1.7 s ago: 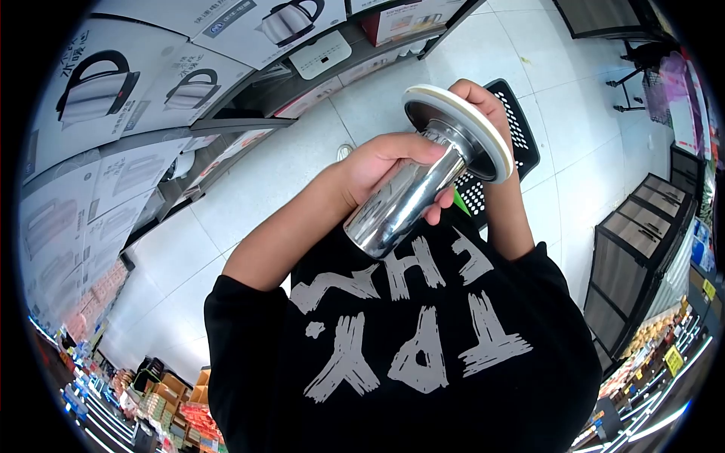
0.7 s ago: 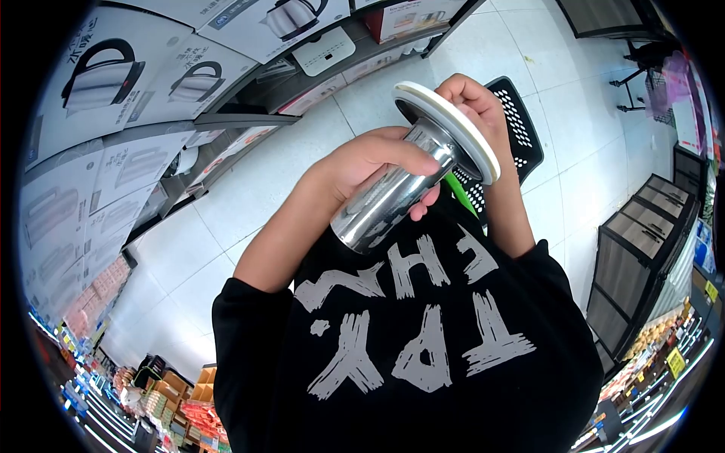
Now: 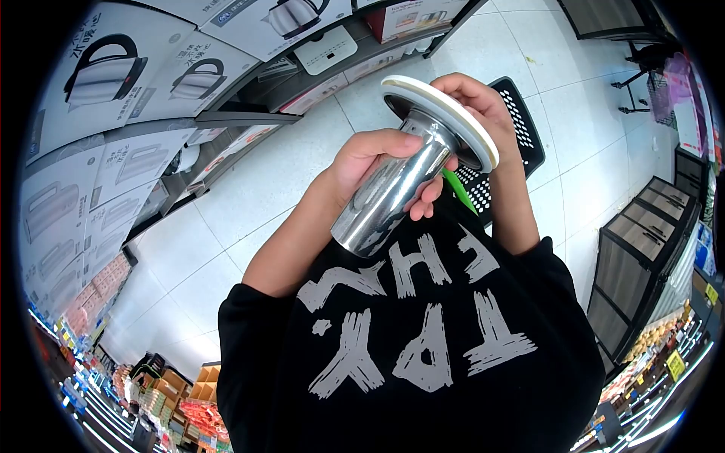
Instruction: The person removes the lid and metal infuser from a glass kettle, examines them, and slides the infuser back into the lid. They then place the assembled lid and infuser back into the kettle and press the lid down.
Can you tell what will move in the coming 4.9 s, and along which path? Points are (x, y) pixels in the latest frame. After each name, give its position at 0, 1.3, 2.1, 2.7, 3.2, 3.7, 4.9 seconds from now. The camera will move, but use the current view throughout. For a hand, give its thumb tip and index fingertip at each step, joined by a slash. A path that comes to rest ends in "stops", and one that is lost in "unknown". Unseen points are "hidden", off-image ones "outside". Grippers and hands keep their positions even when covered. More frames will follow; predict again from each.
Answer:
white kettle lid: (442, 121) (419, 149) (423, 148) (425, 157) (417, 130) (420, 136) (419, 128)
cylindrical metal infuser: (391, 193) (393, 162) (394, 161) (356, 184) (358, 153) (359, 157) (364, 152)
left hand: (413, 138)/(450, 165) (411, 192)/(413, 154) (410, 193)/(416, 151) (410, 206)/(424, 181) (401, 160)/(390, 125) (407, 171)/(389, 137) (408, 155)/(392, 126)
right hand: (457, 103)/(429, 92) (414, 123)/(428, 129) (426, 132)/(436, 132) (426, 138)/(439, 133) (419, 104)/(426, 118) (420, 106)/(426, 121) (426, 102)/(427, 116)

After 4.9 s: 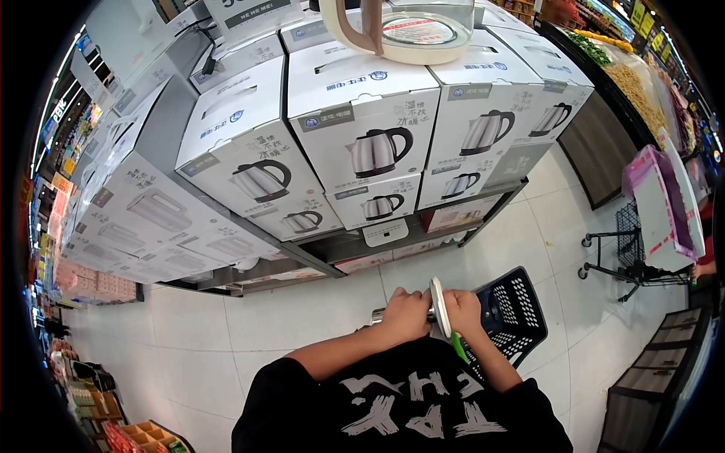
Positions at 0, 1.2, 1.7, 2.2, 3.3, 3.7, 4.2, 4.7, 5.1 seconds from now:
white kettle lid: (439, 307) (445, 309) (443, 292) (434, 283) (446, 282) (443, 280) (426, 300) (430, 289) (432, 286)
left hand: (428, 323)/(423, 303) (439, 333)/(438, 306) (445, 312)/(442, 290) (436, 303)/(432, 267) (431, 294)/(418, 267) (427, 286)/(418, 264) (421, 266)/(431, 264) (432, 250)/(439, 245) (427, 250)/(438, 238)
right hand: (447, 291)/(446, 300) (450, 296)/(453, 304) (444, 283)/(454, 291) (465, 277)/(456, 275) (465, 297)/(469, 279) (465, 297)/(467, 281) (464, 304)/(455, 294) (461, 318)/(456, 294) (459, 317)/(456, 291)

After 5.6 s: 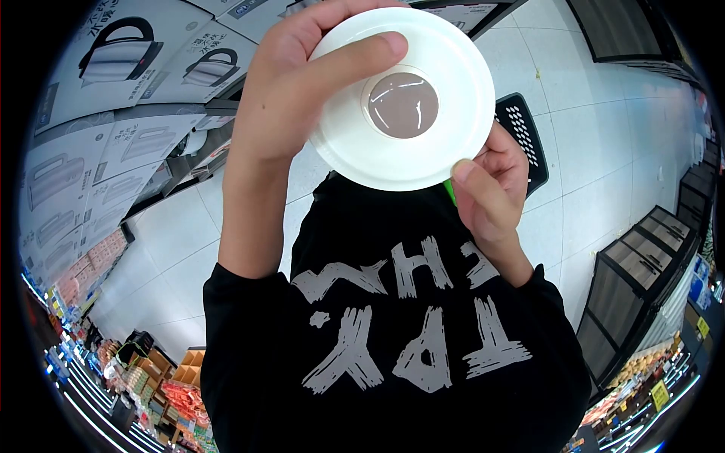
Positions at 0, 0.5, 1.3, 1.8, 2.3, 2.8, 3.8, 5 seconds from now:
white kettle lid: (402, 100) (402, 103) (399, 109) (397, 110) (381, 96) (408, 96) (286, 40) (313, 94)
cylindrical metal infuser: hidden hidden hidden hidden hidden hidden (410, 76) (414, 99)
left hand: (397, 36)/(404, 13) (421, 66)/(403, 16) (423, 85)/(396, 20) (395, 56)/(394, 30) (355, 42)/(373, 37) (374, 30)/(394, 26) (266, 29)/(303, 5) (333, 87)/(349, 94)
right hand: (461, 161)/(450, 109) (459, 165)/(452, 112) (454, 164)/(448, 117) (449, 162)/(438, 118) (445, 148)/(429, 116) (436, 159)/(464, 87) (492, 167)/(514, 70) (441, 149)/(514, 88)

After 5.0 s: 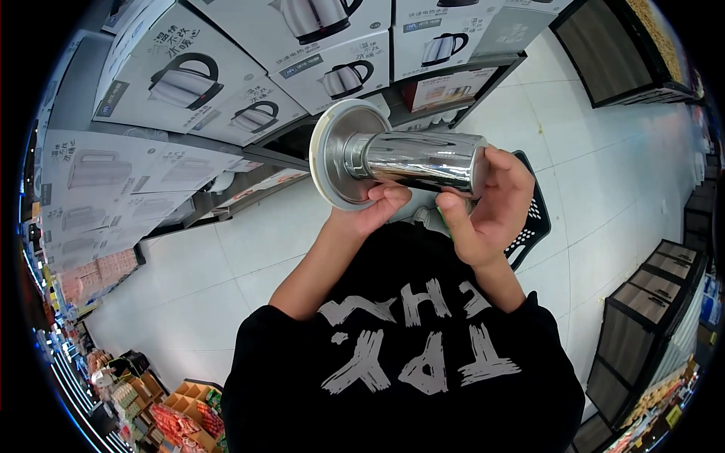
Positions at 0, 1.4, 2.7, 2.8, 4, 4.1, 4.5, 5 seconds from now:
white kettle lid: (349, 154) (382, 187) (393, 180) (394, 178) (398, 193) (397, 194) (393, 189) (375, 177)
cylindrical metal infuser: (424, 162) (423, 201) (418, 199) (415, 198) (434, 236) (432, 235) (432, 232) (418, 225)
left hand: (365, 150)/(376, 156) (365, 144)/(396, 149) (351, 144)/(394, 140) (346, 168)/(394, 131) (385, 233)/(418, 158) (383, 231)/(416, 158) (374, 221)/(410, 155) (304, 180)/(370, 153)
right hand: (442, 197)/(490, 150) (392, 217)/(408, 174) (396, 213)/(408, 171) (393, 211)/(406, 173) (413, 191)/(389, 195) (412, 190)/(388, 194) (415, 180)/(393, 198) (420, 165)/(398, 196)

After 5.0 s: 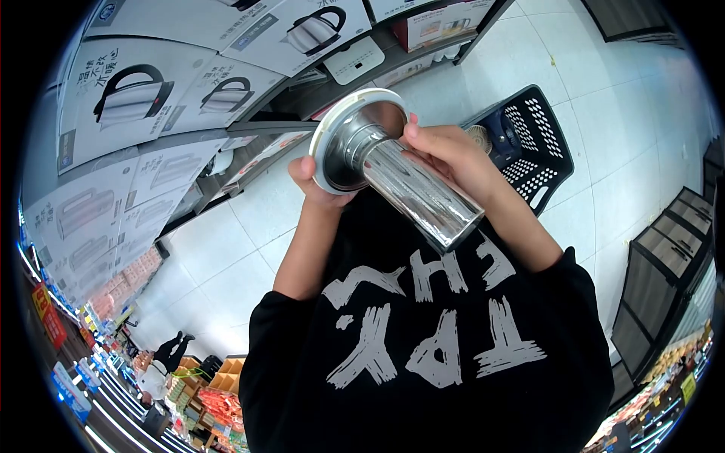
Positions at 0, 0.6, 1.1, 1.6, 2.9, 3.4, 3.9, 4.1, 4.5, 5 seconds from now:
white kettle lid: (359, 140) (351, 137) (357, 133) (365, 133) (376, 145) (314, 127) hidden hidden hidden hidden
cylindrical metal infuser: (420, 193) (368, 71) (383, 67) (391, 68) (430, 89) (413, 75) hidden hidden hidden hidden
left hand: (277, 160)/(351, 112) (286, 126)/(351, 88) (289, 116)/(379, 93) (296, 111)/(389, 105) (306, 117)/(388, 99) (282, 141)/(304, 63) unknown
right hand: (412, 119)/(392, 158) (396, 155)/(401, 127) (404, 158)/(401, 141) (417, 143)/(410, 135) (472, 88)/(502, 41) (528, 79)/(513, 59) (500, 104)/(499, 89) (505, 104)/(498, 96) (511, 117)/(507, 110) (509, 129)/(504, 123)

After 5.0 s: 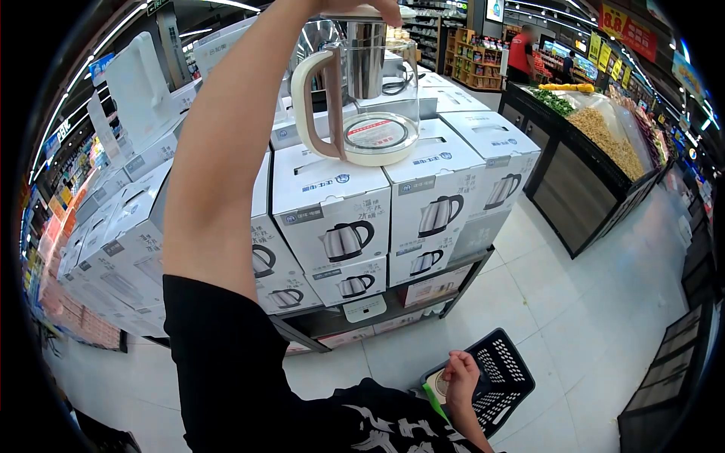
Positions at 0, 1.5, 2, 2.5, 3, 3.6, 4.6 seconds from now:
white kettle lid: (357, 15) (372, 41) (392, 134) (451, 307) (463, 307) (446, 323) (439, 345)
cylindrical metal infuser: (362, 59) (373, 88) (397, 219) (437, 351) (447, 347) (441, 363) hidden
glass kettle with beige handle: (369, 97) (372, 110) (409, 253) (425, 351) (427, 352) (419, 359) (409, 371)
left hand: (376, 23)/(386, 21) (322, 59)/(312, 89) (267, 161)/(291, 206) (350, 276)/(345, 299) (354, 281)/(344, 301) (339, 283)/(339, 302) (326, 300)/(343, 302)
right hand: (454, 357)/(452, 354) (442, 355)/(438, 356) (558, 296)/(562, 287) (434, 289)/(473, 285) (454, 289)/(471, 280) (444, 311)/(449, 293) (432, 337)/(429, 314)

